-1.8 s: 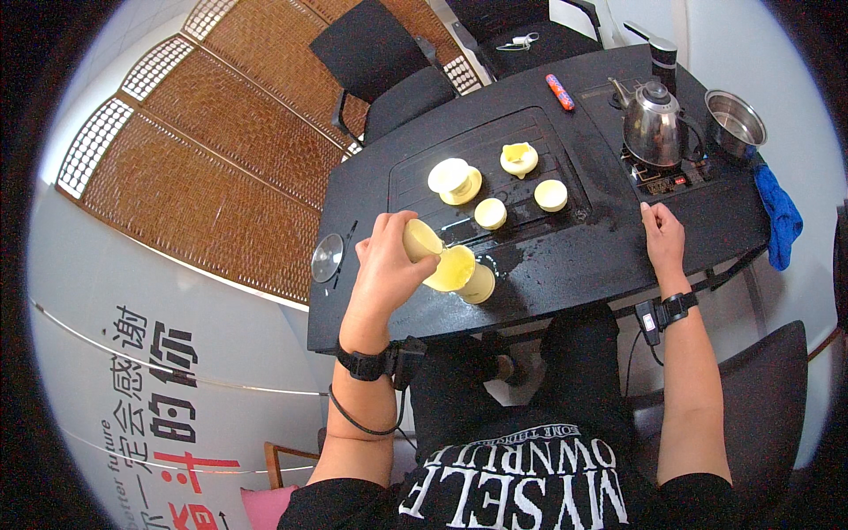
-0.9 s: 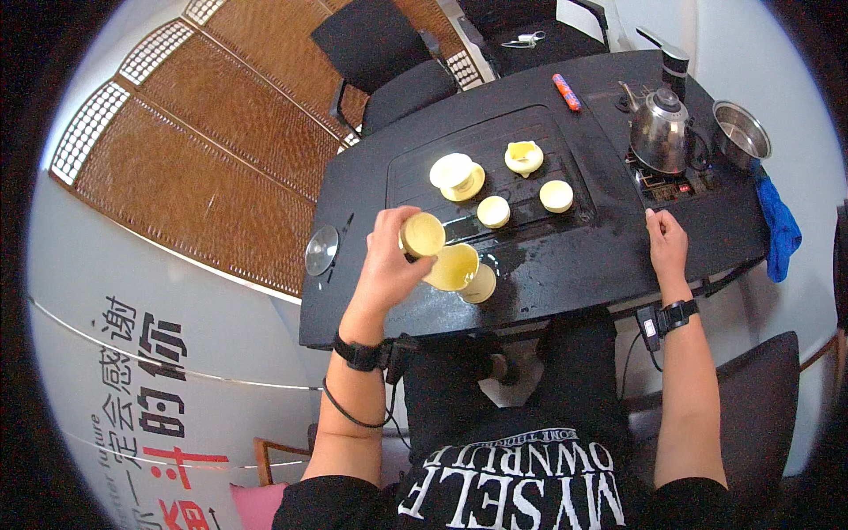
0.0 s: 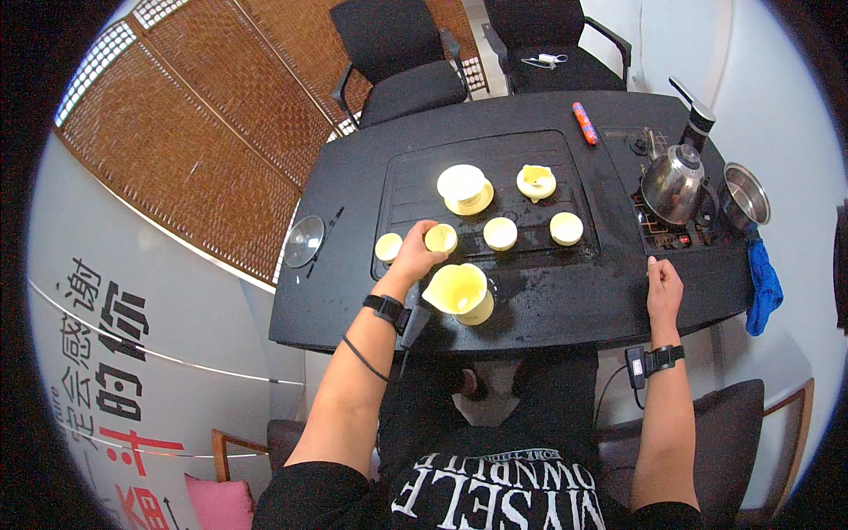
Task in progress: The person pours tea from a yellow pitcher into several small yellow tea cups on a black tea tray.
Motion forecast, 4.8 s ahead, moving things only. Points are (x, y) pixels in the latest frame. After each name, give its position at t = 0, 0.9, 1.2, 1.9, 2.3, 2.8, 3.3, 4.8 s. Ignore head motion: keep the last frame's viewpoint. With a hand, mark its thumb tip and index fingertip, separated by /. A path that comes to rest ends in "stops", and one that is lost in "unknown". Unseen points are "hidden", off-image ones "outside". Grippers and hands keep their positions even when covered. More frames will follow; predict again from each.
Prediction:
small yellow tea cup: (500, 233) (500, 233) (492, 232) (497, 230) (488, 214) (442, 242) (459, 247) (444, 245)
left hand: (445, 256)/(437, 227) (534, 241)/(484, 209) (509, 239)/(462, 216) (515, 236)/(472, 211) (513, 227)/(463, 181) (455, 266)/(430, 206) (476, 270)/(450, 213) (460, 266)/(438, 210)

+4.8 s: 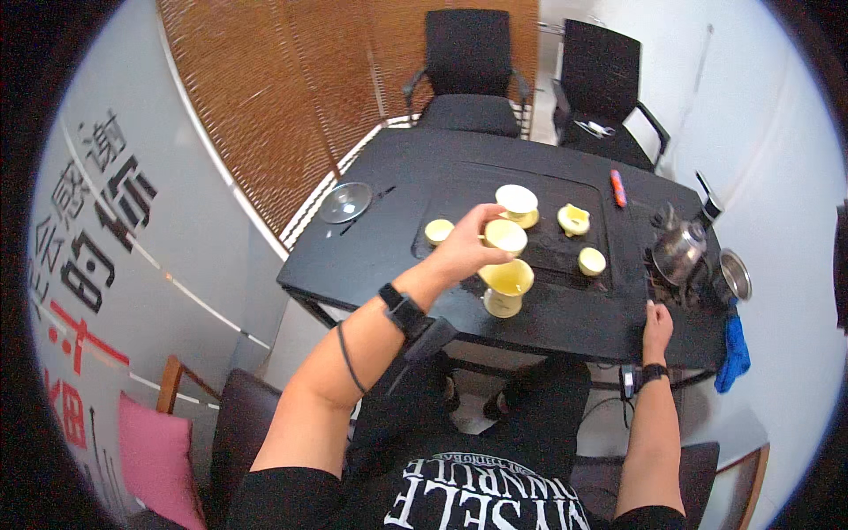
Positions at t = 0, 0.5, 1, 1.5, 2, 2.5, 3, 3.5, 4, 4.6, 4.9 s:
left hand: (512, 259)/(505, 210) (500, 268)/(498, 227) (503, 269)/(503, 227) (499, 270)/(500, 228) (495, 269)/(499, 226) (497, 269)/(503, 224) (498, 267)/(505, 221) (502, 268)/(513, 223) (502, 266)/(517, 222) (502, 260)/(519, 222) (497, 261)/(518, 220)

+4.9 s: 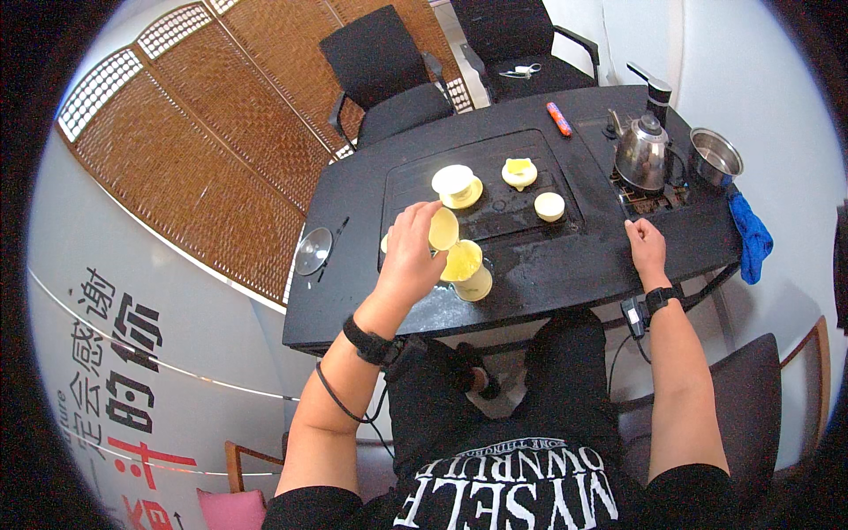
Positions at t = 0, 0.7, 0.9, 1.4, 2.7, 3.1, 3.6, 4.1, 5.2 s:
small yellow tea cup: (443, 229) (473, 214) (481, 210) (501, 200) (496, 217) stops
small yellow tea cup: (549, 207) (549, 207) (549, 207) (549, 207) (549, 207) (545, 210) (540, 195) (465, 217) (426, 229)
left hand: (441, 251)/(440, 205) (433, 250)/(454, 218) (432, 252)/(453, 221) (515, 210)/(483, 184) (548, 221)/(516, 188) (554, 225)/(525, 197) (555, 208)/(521, 185) (483, 232)/(459, 198) (443, 249)/(428, 208)

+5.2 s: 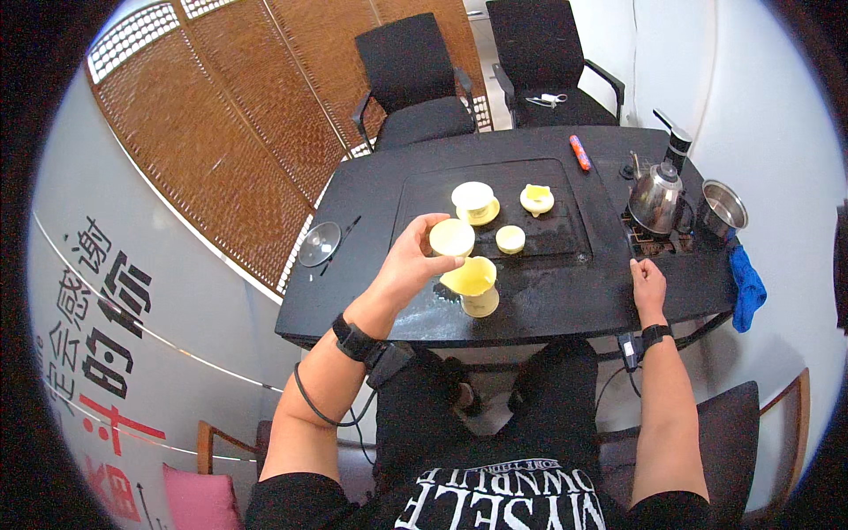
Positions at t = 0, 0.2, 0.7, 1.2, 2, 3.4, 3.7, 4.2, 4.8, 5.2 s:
small yellow tea cup: (452, 240) (453, 236) (457, 237) (462, 238) (459, 236) (464, 228) (464, 228) (467, 232) (459, 251) (432, 231)
left hand: (461, 262)/(450, 220) (463, 257)/(447, 215) (463, 258)/(448, 219) (464, 261)/(451, 218) (459, 257)/(447, 215) (457, 251)/(452, 204) (457, 250)/(455, 203) (453, 249)/(462, 208) (454, 267)/(463, 232) (446, 243)/(430, 216)

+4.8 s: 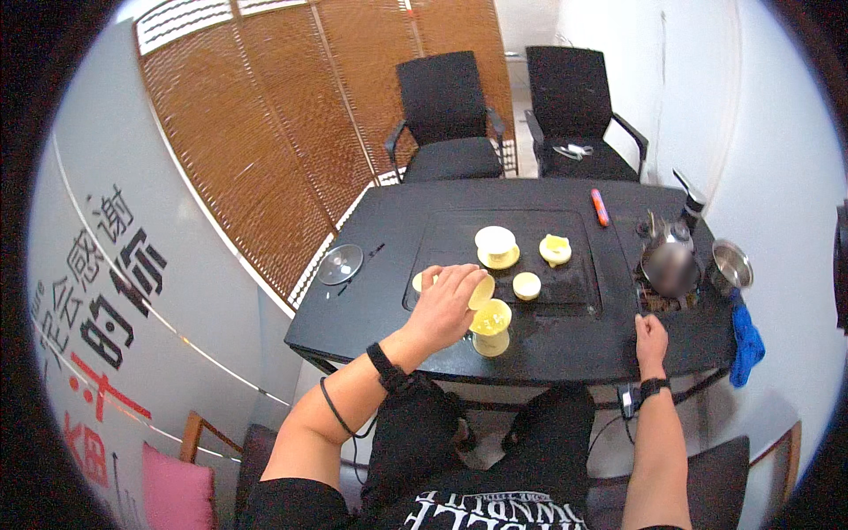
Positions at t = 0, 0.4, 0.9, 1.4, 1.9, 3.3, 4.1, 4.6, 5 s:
small yellow tea cup: (480, 291) (455, 270) (461, 271) (466, 282) (561, 256) (569, 286) stops
left hand: (471, 306)/(484, 274) (466, 283)/(453, 255) (478, 285)/(460, 255) (487, 304)/(468, 265) (409, 286)/(405, 281) (392, 297)/(391, 309) (399, 298)/(396, 310) stops
right hand: (639, 316)/(646, 331) (642, 315)/(645, 323) (549, 302)/(555, 274) (480, 306)/(493, 260) (559, 263)/(573, 242) (539, 343)/(551, 299) (501, 347)/(525, 313) stops

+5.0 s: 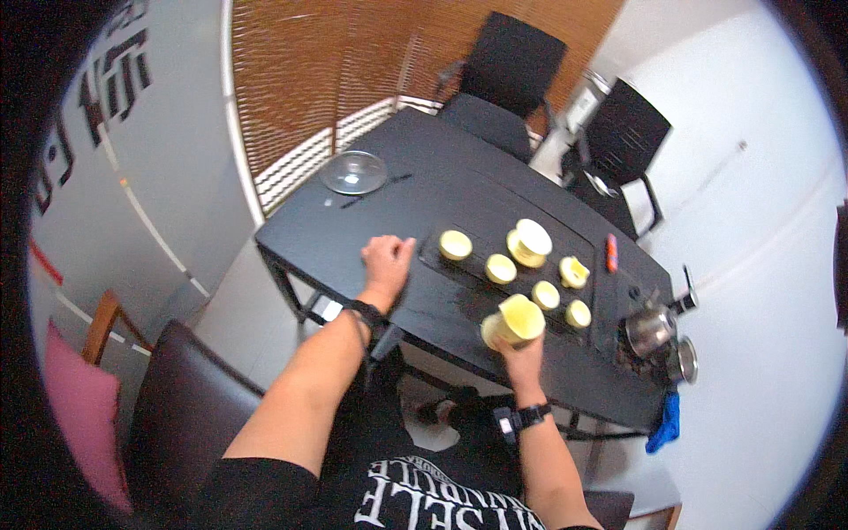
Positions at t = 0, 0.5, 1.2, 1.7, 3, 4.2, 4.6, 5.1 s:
yellow pitcher: (513, 325) (534, 322) (618, 341) (614, 332) (612, 318) (618, 317) stops
left hand: (412, 243)/(401, 253) (401, 240)/(391, 250) (396, 237)/(385, 250) stops
right hand: (495, 337)/(526, 314) (511, 333)/(544, 312) (599, 346)/(627, 337) (597, 339)/(627, 326) (599, 336)/(628, 312) (606, 337)/(633, 311) stops

